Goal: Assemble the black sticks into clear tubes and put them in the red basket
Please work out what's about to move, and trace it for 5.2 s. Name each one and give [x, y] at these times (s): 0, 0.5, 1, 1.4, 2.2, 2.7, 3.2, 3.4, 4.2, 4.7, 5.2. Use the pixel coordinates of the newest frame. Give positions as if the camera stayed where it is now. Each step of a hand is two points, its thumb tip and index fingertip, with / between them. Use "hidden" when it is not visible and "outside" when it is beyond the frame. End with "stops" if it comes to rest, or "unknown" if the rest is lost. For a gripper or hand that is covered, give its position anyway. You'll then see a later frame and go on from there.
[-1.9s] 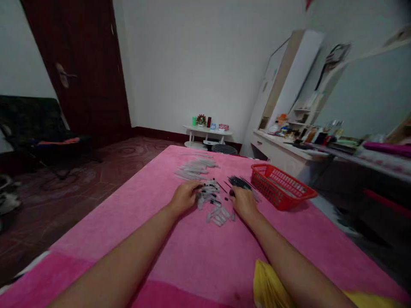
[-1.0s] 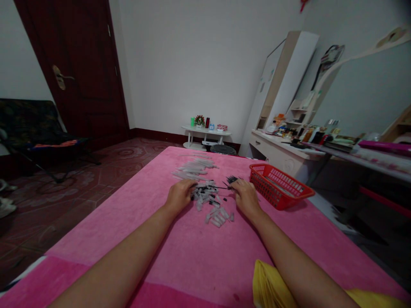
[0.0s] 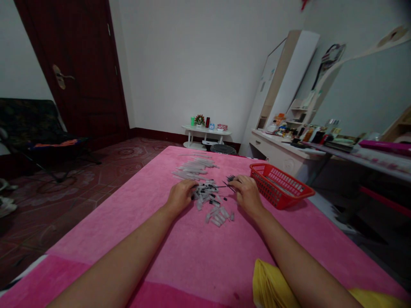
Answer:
clear pen tube: [195, 184] [198, 186] [188, 180] [189, 182] [198, 186] [201, 187] [204, 189] [205, 189] stops
left hand: [193, 189]/[199, 186] [196, 191]/[203, 189] [188, 183]/[192, 179] [189, 184]/[193, 179] [197, 190]/[204, 187] [199, 192]/[205, 189] [201, 194]/[206, 191] stops
right hand: [236, 188]/[228, 186] [229, 190]/[221, 189] [226, 193]/[223, 193] [226, 200]/[224, 197] [220, 191]/[221, 193] [218, 193]/[218, 191] [218, 195]/[215, 192] [219, 194]/[215, 191] [219, 194]/[216, 195] [217, 191]/[218, 199] [217, 191]/[218, 199]

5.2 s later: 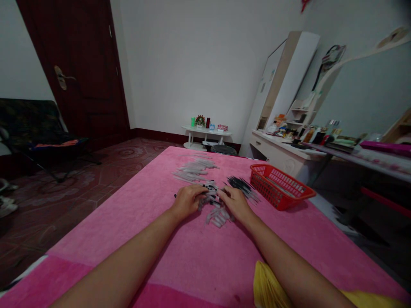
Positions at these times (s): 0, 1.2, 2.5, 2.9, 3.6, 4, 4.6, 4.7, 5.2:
clear pen tube: [209, 190] [208, 190] [203, 188] [159, 168] [179, 184] [196, 173] [189, 181] stops
left hand: [204, 196]/[209, 193] [204, 197]/[209, 194] [200, 191]/[205, 189] [162, 169]/[161, 167] [184, 192]/[181, 190] [201, 177]/[201, 182] [187, 175]/[191, 174] [188, 174]/[191, 173] [195, 176]/[193, 176]
right hand: [218, 192]/[219, 199] [218, 192]/[220, 199] [218, 191]/[220, 202] [215, 196]/[219, 204] [215, 198]/[218, 205] [216, 207]/[214, 206] [209, 220]/[204, 215] [207, 218]/[205, 215] [215, 197]/[214, 194]

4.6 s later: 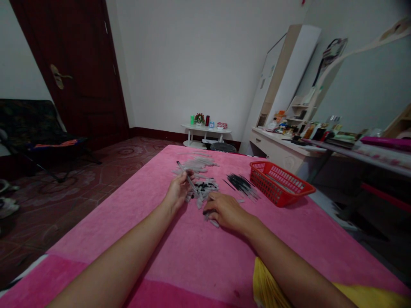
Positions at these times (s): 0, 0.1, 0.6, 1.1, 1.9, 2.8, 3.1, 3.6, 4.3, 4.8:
clear pen tube: [188, 179] [188, 176] [190, 179] [192, 181] [197, 184] [202, 187] [202, 187] [206, 185] [274, 174] hidden
left hand: [187, 173]/[190, 172] [187, 172]/[190, 171] [194, 174]/[192, 174] [198, 177]/[195, 177] [203, 179]/[199, 180] [206, 184]/[199, 182] [206, 182]/[199, 182] [209, 182]/[206, 179] [184, 184]/[188, 178] [185, 186]/[186, 185]
right hand: [208, 217]/[204, 213] [206, 216]/[204, 212] [214, 194]/[213, 192] [215, 193]/[213, 190] [218, 192]/[214, 191] [217, 196]/[217, 196] [215, 194]/[218, 198] [214, 190]/[218, 197] [274, 174]/[278, 174] [236, 190]/[233, 187]

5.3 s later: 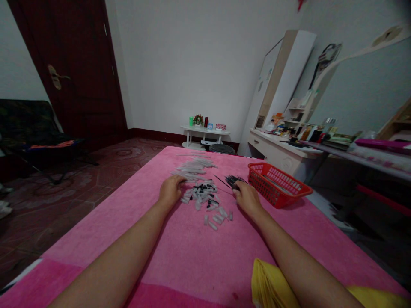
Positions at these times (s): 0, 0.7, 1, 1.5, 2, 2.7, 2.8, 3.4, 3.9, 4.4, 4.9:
clear pen tube: [186, 181] [190, 182] [191, 183] [193, 183] [181, 171] [182, 174] [184, 177] [198, 185] [201, 186] stops
black pen refill: [224, 182] [216, 189] [216, 189] [214, 188] hidden hidden hidden hidden hidden hidden hidden
left hand: [181, 185]/[188, 181] [184, 186]/[193, 182] [188, 188]/[194, 185] [191, 189]/[197, 186] [181, 176]/[183, 172] [184, 177]/[186, 173] [185, 179]/[188, 175] [194, 189]/[201, 186] [196, 191]/[202, 189] stops
right hand: [235, 190]/[234, 189] [227, 194]/[226, 193] [230, 190]/[226, 190] [227, 190]/[224, 189] [226, 186]/[222, 185] [213, 198]/[210, 194] [214, 197]/[213, 195] [217, 192]/[214, 188] stops

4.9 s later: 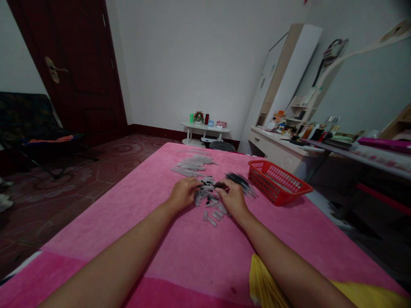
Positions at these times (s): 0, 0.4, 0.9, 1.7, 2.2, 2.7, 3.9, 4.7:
clear pen tube: [202, 183] [205, 184] [206, 184] [205, 184] [205, 184] [205, 184] [186, 172] [191, 178]
clear pen cap: hidden hidden hidden hidden hidden hidden [211, 203] [214, 191]
left hand: [198, 188]/[204, 186] [199, 188]/[205, 187] [198, 189]/[205, 187] [199, 190]/[205, 187] [199, 189]/[205, 188] [200, 190]/[205, 188] [190, 172]/[188, 169] [198, 175]/[194, 173]
right hand: [218, 188]/[215, 187] [216, 186]/[218, 197] [218, 185]/[218, 196] [216, 187]/[217, 194] [216, 188]/[216, 192] [216, 185]/[218, 198] [212, 205]/[211, 202] [214, 192]/[212, 189]

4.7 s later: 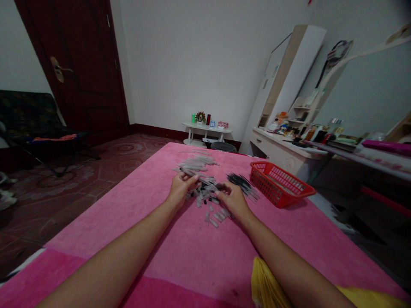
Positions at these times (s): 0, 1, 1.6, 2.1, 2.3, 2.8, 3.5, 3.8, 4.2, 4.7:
clear pen tube: [193, 178] [199, 183] [202, 185] [203, 186] [202, 181] [201, 184] [263, 159] [275, 173] hidden hidden
left hand: [201, 176]/[196, 173] [203, 179]/[197, 181] [205, 182]/[198, 183] [206, 183]/[199, 184] [203, 177]/[199, 179] [203, 178]/[197, 181] [188, 171]/[189, 174] [189, 175]/[189, 175] [184, 181]/[190, 173] [184, 181]/[186, 180]
right hand: [216, 193]/[214, 189] [219, 190]/[216, 188] [219, 193]/[220, 195] [218, 191]/[219, 196] [220, 184]/[221, 188] [219, 192]/[217, 193] [270, 167]/[270, 167] [280, 175]/[283, 175] [244, 179]/[240, 178] [223, 199]/[218, 196]

